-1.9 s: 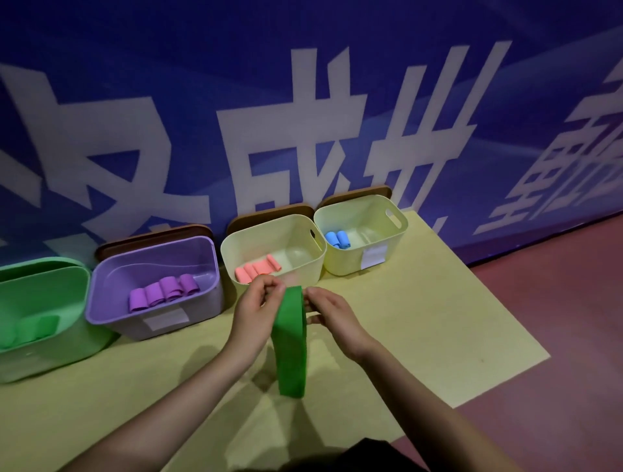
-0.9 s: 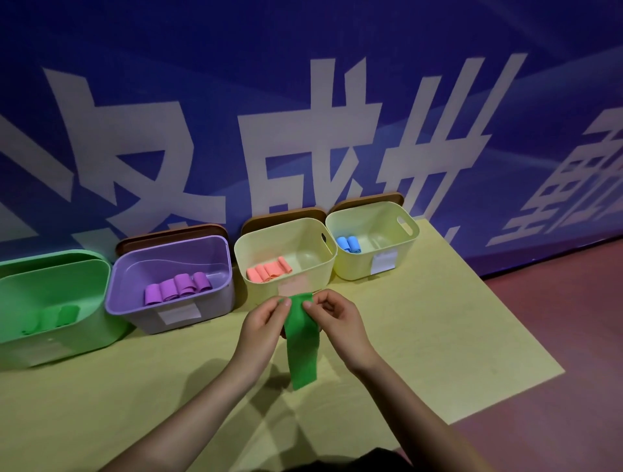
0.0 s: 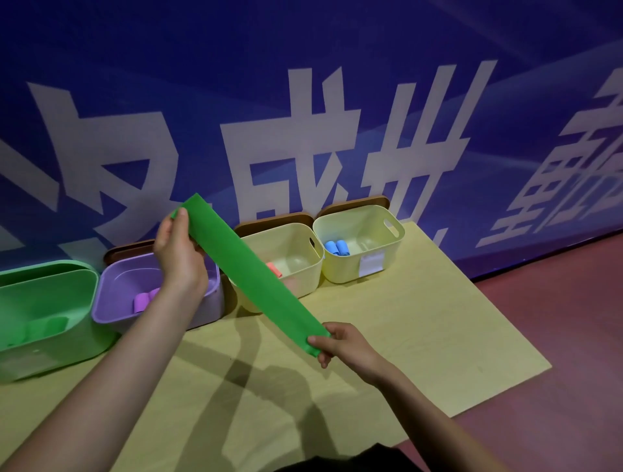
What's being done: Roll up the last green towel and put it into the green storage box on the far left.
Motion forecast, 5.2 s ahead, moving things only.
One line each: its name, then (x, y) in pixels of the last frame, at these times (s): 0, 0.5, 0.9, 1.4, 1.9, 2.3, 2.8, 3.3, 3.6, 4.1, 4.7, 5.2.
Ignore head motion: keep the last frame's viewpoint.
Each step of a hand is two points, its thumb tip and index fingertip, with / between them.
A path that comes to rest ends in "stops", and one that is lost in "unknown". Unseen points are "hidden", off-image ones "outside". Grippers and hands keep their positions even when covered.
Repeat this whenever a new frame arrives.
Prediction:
green towel: (255, 276) (266, 282) (291, 314) (285, 321) (263, 332) (246, 334) (283, 342) (309, 340) (299, 346) (284, 317) (273, 312) (275, 310)
left hand: (184, 212)/(190, 207) (239, 233)/(250, 229) (282, 262)/(295, 259) (281, 278)/(300, 275) (255, 276)/(280, 288) (240, 290)/(257, 301) (285, 296)/(296, 304) (306, 298)/(321, 302) (289, 300)/(306, 301) (281, 280)/(295, 283) (264, 275)/(276, 273) (265, 283)/(276, 278)
right hand: (308, 339)/(309, 345) (307, 321)/(302, 315) (296, 273)/(299, 277) (305, 274)/(291, 263) (285, 297)/(271, 292) (265, 294)/(255, 302) (298, 303)/(295, 303) (318, 297)/(314, 297) (309, 300)/(298, 290) (290, 286)/(285, 276) (276, 280)/(271, 276) (275, 280)/(268, 276)

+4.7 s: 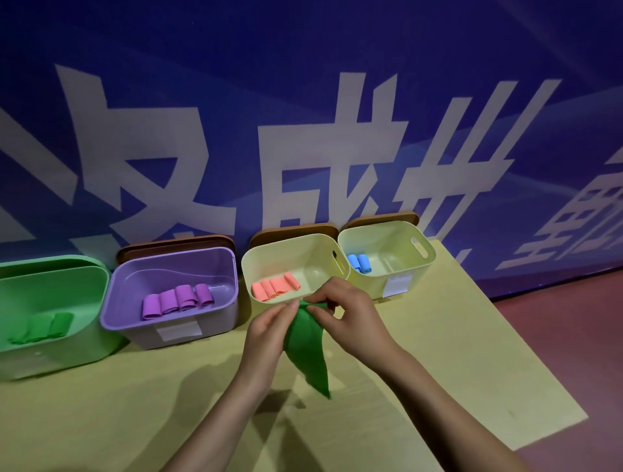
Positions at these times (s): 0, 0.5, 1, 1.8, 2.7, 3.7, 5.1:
green towel: (306, 345) (307, 342) (311, 389) (352, 412) (336, 387) (327, 362) (326, 383)
left hand: (298, 301)/(312, 301) (297, 310)/(310, 305) (307, 335)/(294, 361) (348, 348)/(369, 359) (332, 331)/(348, 339) (316, 328)/(329, 320) (329, 333)/(338, 331)
right hand: (309, 307)/(305, 302) (308, 307)/(302, 303) (316, 341)/(314, 341) (368, 357)/(355, 345) (345, 342)/(339, 325) (332, 329)/(318, 312) (336, 338)/(326, 321)

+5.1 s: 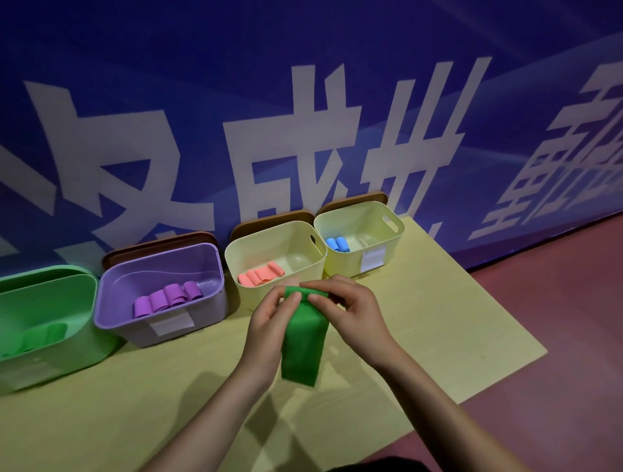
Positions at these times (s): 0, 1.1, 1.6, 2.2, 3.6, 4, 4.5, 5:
green towel: (305, 335) (307, 330) (314, 334) (304, 321) (333, 337) (315, 332) (305, 317) (298, 310)
left hand: (303, 293)/(311, 290) (299, 299)/(313, 298) (306, 301)/(319, 297) (299, 288)/(320, 300) (335, 307)/(336, 327) (311, 305)/(323, 314) (301, 278)/(319, 281) (292, 278)/(309, 282)
right hand: (310, 296)/(299, 282) (312, 300)/(301, 301) (319, 304)/(320, 306) (316, 294)/(306, 274) (346, 314)/(349, 324) (329, 304)/(323, 303) (315, 293)/(302, 277) (309, 276)/(291, 280)

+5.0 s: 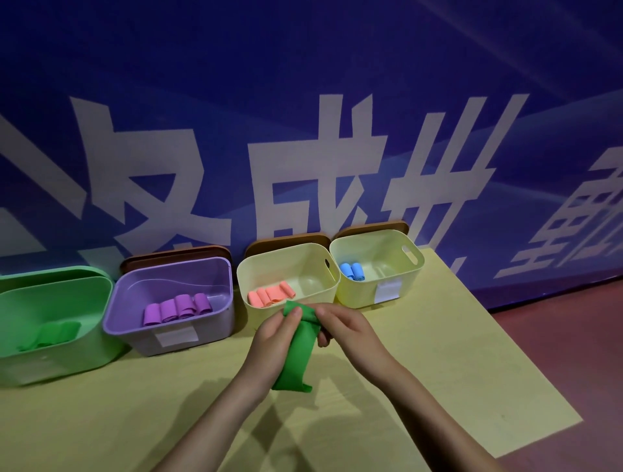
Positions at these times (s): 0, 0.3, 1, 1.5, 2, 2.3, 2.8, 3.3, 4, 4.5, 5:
green towel: (301, 344) (304, 348) (350, 378) (386, 403) (358, 395) (326, 377) (310, 348) (324, 364) (317, 362) (310, 347) (309, 340)
left hand: (298, 308)/(315, 314) (303, 317)/(317, 311) (353, 342)/(361, 360) (387, 362)/(407, 385) (353, 361)/(370, 366) (324, 348)/(339, 349) (305, 323)/(321, 335) (320, 340)/(333, 349) (312, 344)/(323, 343) (306, 331)/(322, 338) (305, 331)/(312, 341)
right hand: (316, 308)/(296, 310) (314, 322)/(300, 309) (369, 358)/(355, 335) (406, 378)/(387, 359) (369, 373)/(356, 361) (338, 357)/(326, 343) (316, 333)/(308, 315) (337, 349)/(328, 328) (326, 350)/(316, 344) (317, 335)/(307, 330) (318, 335)/(310, 317)

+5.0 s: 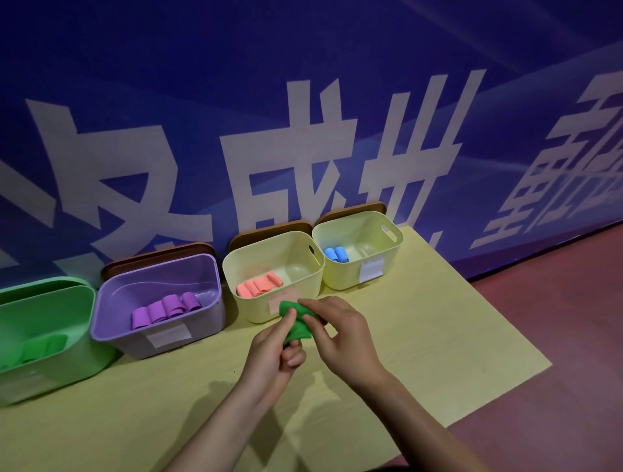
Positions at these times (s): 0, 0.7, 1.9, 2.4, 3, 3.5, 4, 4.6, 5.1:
green towel: (299, 319) (155, 363) outside outside outside (44, 335) (44, 339) (44, 340) hidden
left hand: (295, 312)/(302, 320) (160, 360)/(171, 367) outside outside outside outside outside stops
right hand: (308, 314)/(298, 298) (184, 347)/(164, 339) outside outside outside (70, 337)/(64, 341) (64, 342)/(68, 345) (65, 344)/(70, 345) (21, 336)/(42, 331)

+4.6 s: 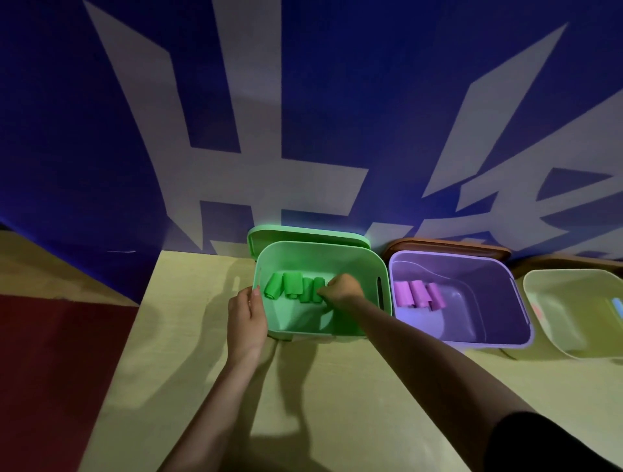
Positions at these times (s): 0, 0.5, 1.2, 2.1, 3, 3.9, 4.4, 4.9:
green towel: (293, 285) (293, 285) (289, 287) (287, 268) (309, 307) (333, 322) (305, 307) (297, 283)
left hand: (253, 290)/(259, 289) (253, 293)/(258, 291) (254, 293)/(259, 293) (283, 272)/(290, 263) (296, 299)/(308, 291) (319, 310)/(334, 298) (297, 303)/(305, 289) (288, 287)/(293, 271)
right hand: (319, 293)/(326, 298) (294, 274)/(303, 272) (288, 287)/(293, 292) (291, 265)/(303, 267) (321, 293)/(340, 299) (325, 307)/(344, 312) (312, 301)/(332, 288) (302, 283)/(301, 272)

